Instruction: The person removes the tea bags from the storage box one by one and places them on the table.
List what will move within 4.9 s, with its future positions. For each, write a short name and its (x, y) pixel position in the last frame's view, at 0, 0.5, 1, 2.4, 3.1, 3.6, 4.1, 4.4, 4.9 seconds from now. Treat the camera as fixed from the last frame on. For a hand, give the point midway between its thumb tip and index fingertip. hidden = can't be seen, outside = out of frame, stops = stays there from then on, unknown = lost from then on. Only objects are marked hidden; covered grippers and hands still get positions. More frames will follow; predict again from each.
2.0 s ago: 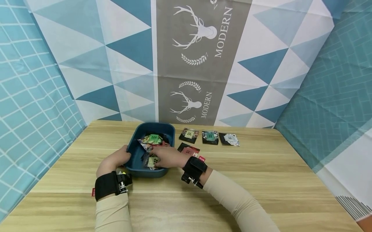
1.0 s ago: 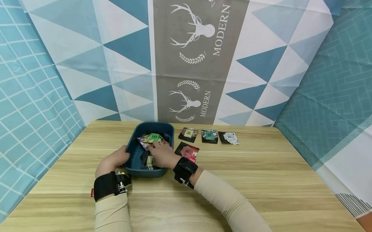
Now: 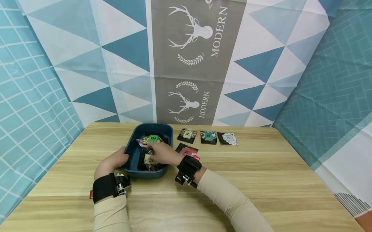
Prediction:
black tea bag with pale yellow label: (148, 159) (151, 152) (158, 147) (206, 155) (208, 155) stops
right hand: (143, 153) (147, 145) (156, 140) (203, 150) (203, 148) (203, 149) (203, 150) (203, 151) (192, 148)

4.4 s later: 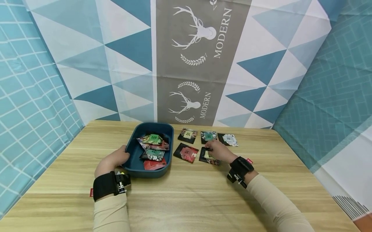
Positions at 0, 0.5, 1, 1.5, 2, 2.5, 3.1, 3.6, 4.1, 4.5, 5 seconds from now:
right hand: (203, 151) (193, 148) (165, 154) (149, 164) (148, 160) (148, 157) (149, 155) (148, 152) (146, 152) (145, 151) (149, 146)

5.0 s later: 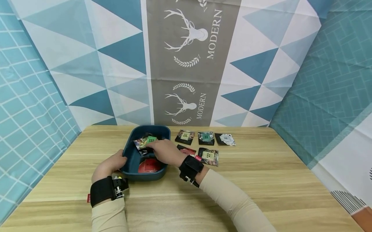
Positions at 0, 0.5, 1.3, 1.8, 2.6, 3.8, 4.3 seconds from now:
black tea bag with teal label: (147, 151) (152, 152) (182, 148) (204, 148) (226, 147) (227, 158) (228, 156)
right hand: (145, 149) (149, 152) (181, 148) (204, 149) (229, 149) (228, 161) (230, 159)

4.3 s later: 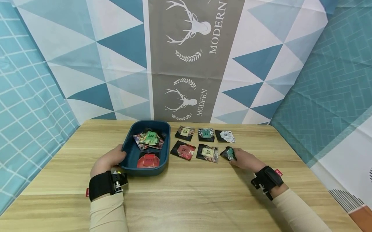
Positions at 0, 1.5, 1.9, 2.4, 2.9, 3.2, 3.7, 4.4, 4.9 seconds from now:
right hand: (230, 157) (163, 150) (147, 154) (142, 157) (142, 159) (142, 160) (142, 160) (143, 157) (141, 153)

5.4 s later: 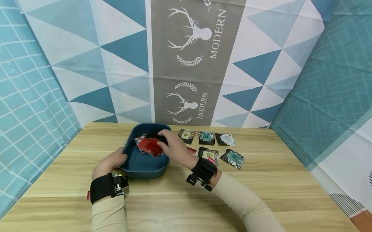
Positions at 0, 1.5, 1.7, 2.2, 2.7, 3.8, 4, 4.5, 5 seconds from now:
bright red and black tea bag: (152, 145) (180, 173) (181, 176) (180, 179) (181, 181) stops
right hand: (153, 140) (180, 168) (180, 171) (178, 171) (179, 174) (174, 162) (166, 158) (154, 154) (148, 153)

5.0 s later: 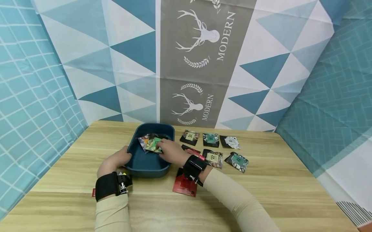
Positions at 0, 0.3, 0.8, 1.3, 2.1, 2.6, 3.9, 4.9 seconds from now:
black tea bag with bright green label: (155, 144) (154, 144) (152, 144) (152, 145) (151, 150) (152, 152) (157, 146) (196, 161)
right hand: (153, 153) (151, 149) (149, 148) (150, 149) (148, 154) (150, 150) (155, 148) (195, 163)

